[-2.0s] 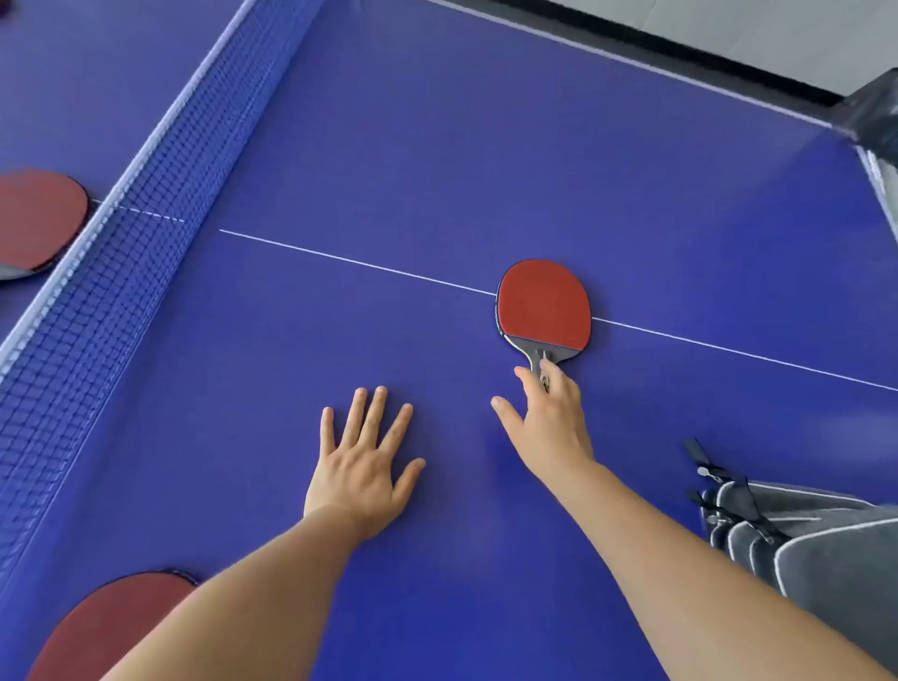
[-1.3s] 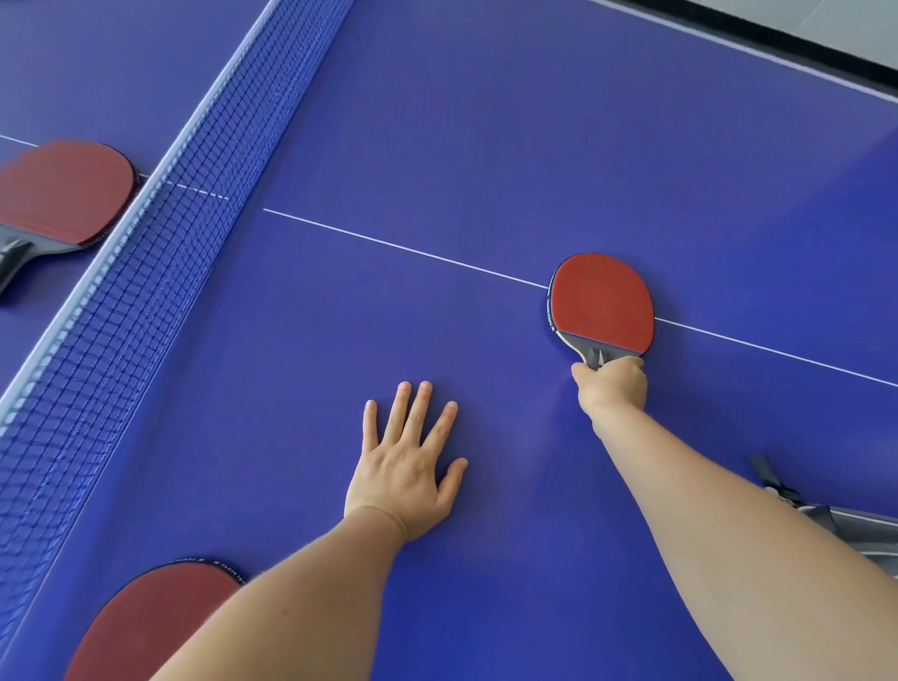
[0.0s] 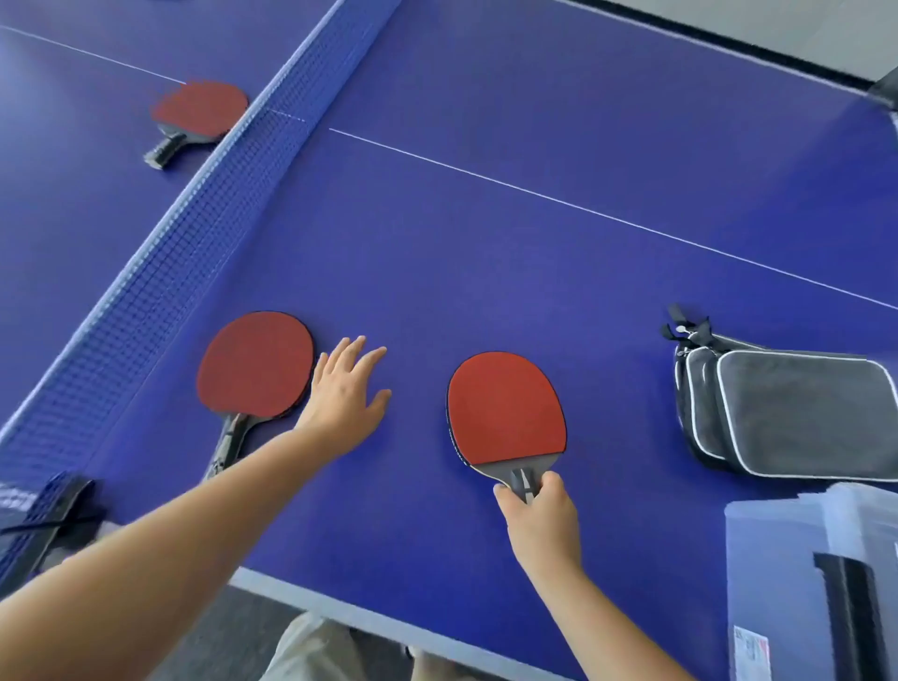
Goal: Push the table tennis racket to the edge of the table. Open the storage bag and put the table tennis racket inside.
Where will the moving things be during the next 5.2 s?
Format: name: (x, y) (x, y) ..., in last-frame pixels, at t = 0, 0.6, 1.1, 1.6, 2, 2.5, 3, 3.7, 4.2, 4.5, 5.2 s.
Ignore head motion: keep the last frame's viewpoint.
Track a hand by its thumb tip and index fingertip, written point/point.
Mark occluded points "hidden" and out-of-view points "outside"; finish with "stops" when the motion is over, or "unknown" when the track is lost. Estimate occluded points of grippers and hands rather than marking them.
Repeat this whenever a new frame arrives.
red table tennis racket: (507, 420) (255, 388) (256, 369) (299, 436) (293, 456) (264, 444) (251, 438) stops
gray zippered racket bag with white piping: (811, 414) (811, 414) (811, 414) (811, 414) (811, 414) (811, 414) (811, 414) (811, 414) (789, 417) (792, 418) (783, 410)
left hand: (383, 390)/(377, 346) (157, 485)/(165, 443) (152, 468)/(178, 442) (141, 466)/(173, 438) (211, 465)/(201, 431) (206, 445)/(203, 414) (287, 454)/(286, 414) (729, 472)/(709, 424) (774, 427)/(712, 397) (762, 421)/(731, 406) (753, 408)/(746, 376)
right hand: (500, 482)/(522, 493) (223, 450)/(253, 464) (210, 423)/(258, 432) (249, 507)/(275, 517) (233, 511)/(310, 522) (274, 456)/(313, 450) (342, 477)/(384, 452) (825, 512)/(827, 490) (833, 508)/(829, 476) stops

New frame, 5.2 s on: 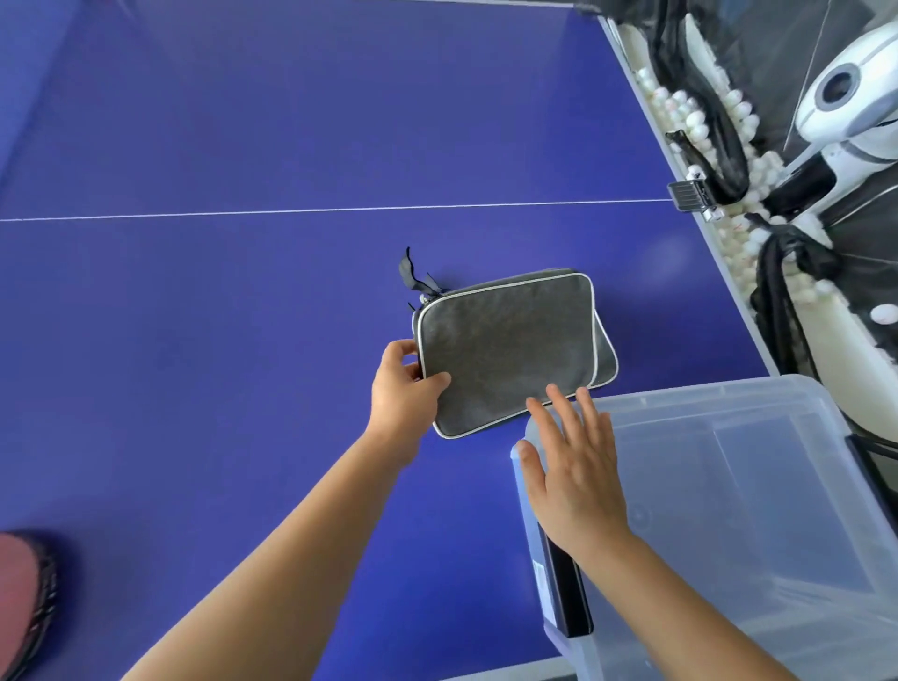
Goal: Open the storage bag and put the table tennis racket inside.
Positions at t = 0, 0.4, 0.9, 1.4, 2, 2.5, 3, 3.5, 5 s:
gray zippered racket bag with white piping: (507, 351) (367, 423) (103, 641) outside (180, 668) (180, 664) (184, 632) (205, 627) (220, 626)
left hand: (441, 375)/(427, 347) (238, 477)/(228, 454) outside outside outside outside outside outside outside
right hand: (527, 441)/(532, 408) (349, 481)/(371, 408) outside outside outside outside outside/(96, 676) outside outside

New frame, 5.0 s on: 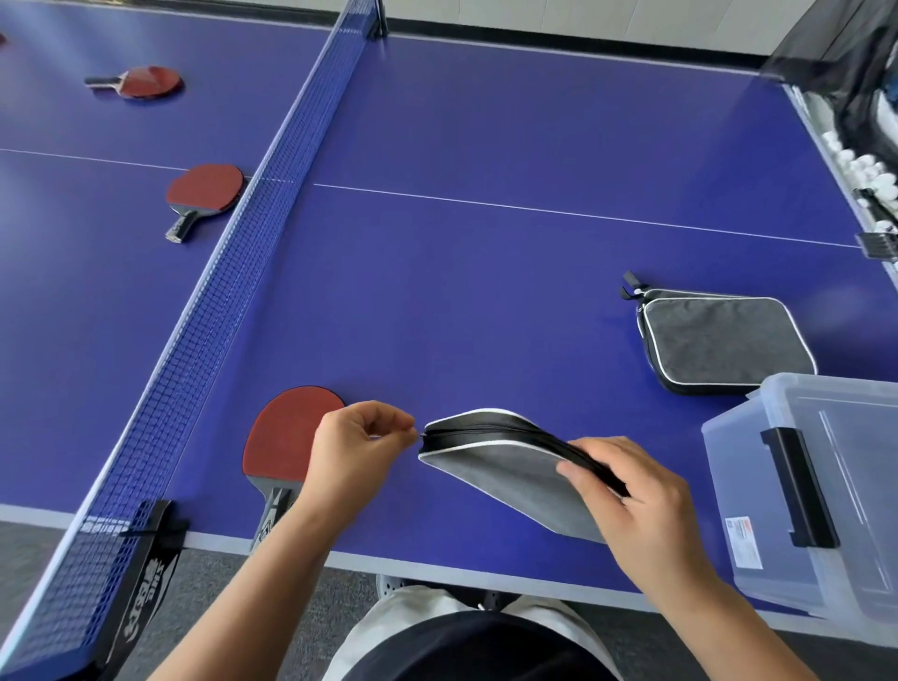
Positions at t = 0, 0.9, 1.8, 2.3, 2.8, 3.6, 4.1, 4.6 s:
gray zippered racket bag with white piping: (516, 470) (528, 513) (503, 506) (496, 497) (490, 498) (493, 481) (496, 469) (496, 469)
left hand: (415, 431)/(412, 427) (531, 486)/(527, 470) (502, 468)/(507, 465) (490, 460)/(496, 461) (451, 457)/(453, 458) (390, 477)/(383, 437) (448, 496)/(434, 445) (433, 488)/(409, 436)
right hand: (570, 465)/(569, 453) (533, 449)/(550, 445) (508, 450)/(504, 413) (497, 474)/(489, 439) (533, 479)/(530, 493) (605, 492)/(607, 459) (536, 508)/(557, 463) (496, 498)/(518, 455)

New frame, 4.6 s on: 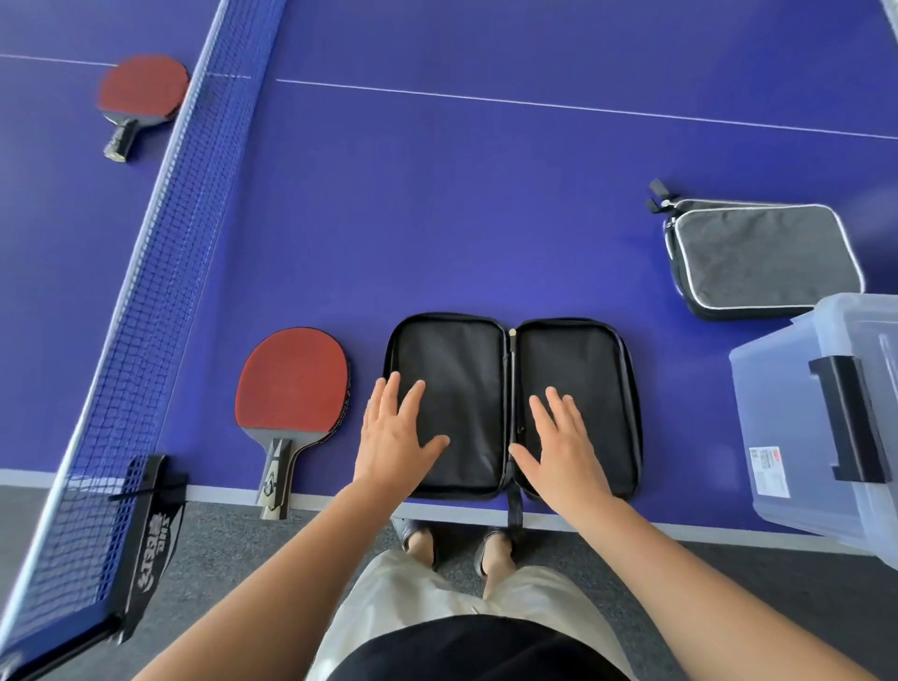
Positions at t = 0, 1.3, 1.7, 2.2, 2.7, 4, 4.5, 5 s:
red table tennis racket: (292, 393) (479, 385) (578, 379) (591, 379) (591, 378) hidden hidden hidden
red table tennis racket: hidden (474, 394) (572, 385) (586, 384) hidden hidden hidden hidden
gray zippered racket bag with white piping: (512, 409) (512, 409) (512, 409) (512, 409) (510, 406) (581, 409) (568, 410) (585, 418)
left hand: (446, 433)/(417, 379) (467, 403)/(428, 368) (571, 398)/(530, 376) (584, 396)/(545, 384) (452, 415)/(380, 390) (615, 455)/(603, 402) (607, 457)/(585, 405) (476, 392)/(489, 416)
right hand: (514, 441)/(536, 394) (516, 408)/(516, 382) (616, 394)/(606, 374) (625, 391)/(626, 389) (560, 459)/(570, 410) (638, 401)/(639, 395) (604, 386)/(616, 375) (617, 413)/(635, 371)

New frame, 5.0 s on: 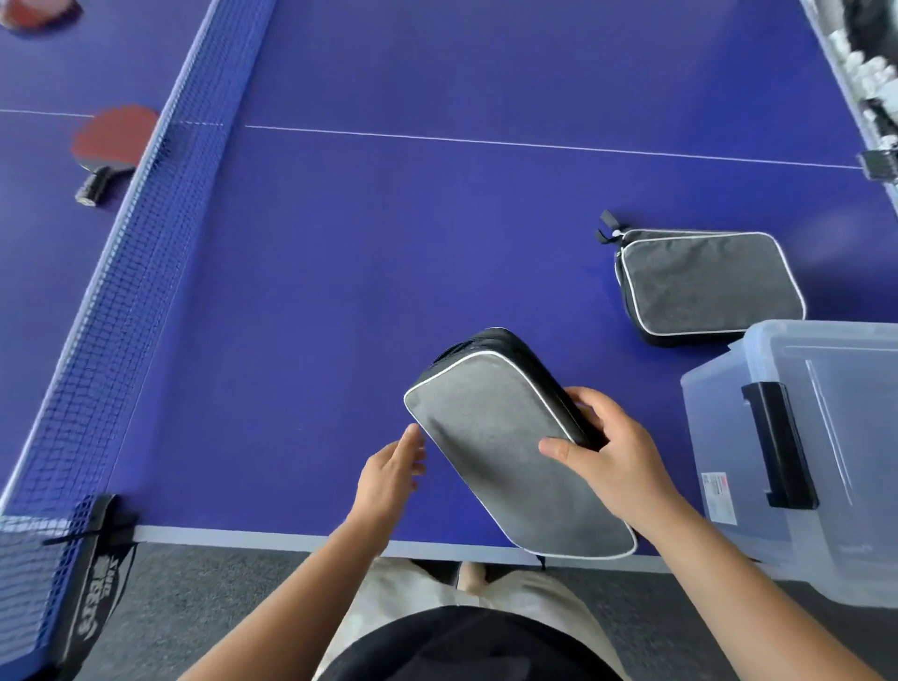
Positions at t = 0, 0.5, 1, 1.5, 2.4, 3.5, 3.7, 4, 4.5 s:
red table tennis racket: hidden (473, 369) (457, 398) hidden hidden hidden hidden hidden hidden
gray zippered racket bag with white piping: (516, 449) (520, 448) (500, 441) (478, 440) (464, 438) (470, 437) (457, 440) (434, 436) (341, 359)
left hand: (415, 425)/(431, 448) (395, 404)/(415, 413) (380, 407)/(388, 413) (404, 430)/(412, 442) (400, 466)/(398, 424) (445, 449)/(458, 421) (433, 455)/(444, 426) (429, 434)/(430, 400) (287, 405)/(238, 353)
right hand: (541, 444)/(556, 403) (563, 474)/(574, 426) (541, 471)/(528, 423) (457, 459)/(425, 419) (556, 400)/(555, 405) (561, 412)/(560, 418) (545, 412)/(542, 410) (451, 474)/(447, 378) (369, 321)/(373, 298)

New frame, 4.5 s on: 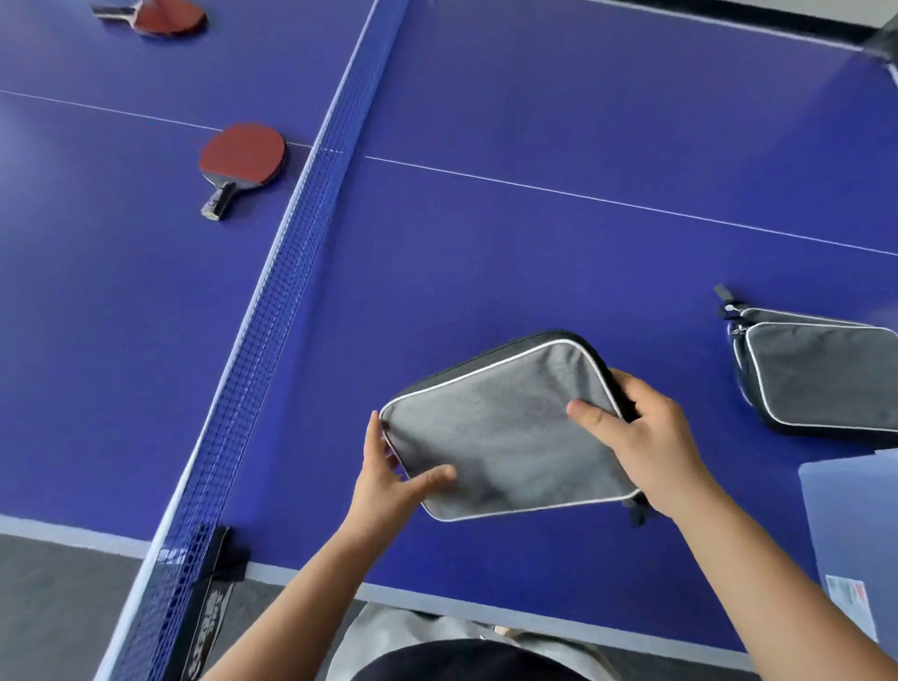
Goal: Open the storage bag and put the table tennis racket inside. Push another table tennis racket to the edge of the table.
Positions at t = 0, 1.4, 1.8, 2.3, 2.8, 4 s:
gray zippered racket bag with white piping: (508, 428) (426, 221) (425, 218) (410, 224) stops
left hand: (463, 476)/(392, 405) (393, 216)/(356, 197) (390, 221)/(348, 197) (395, 277)/(357, 248) (415, 469)/(382, 438) outside
right hand: (571, 406)/(579, 384) (447, 221)/(500, 212) (450, 226)/(500, 214) (454, 280)/(488, 262) (486, 455)/(505, 421) outside

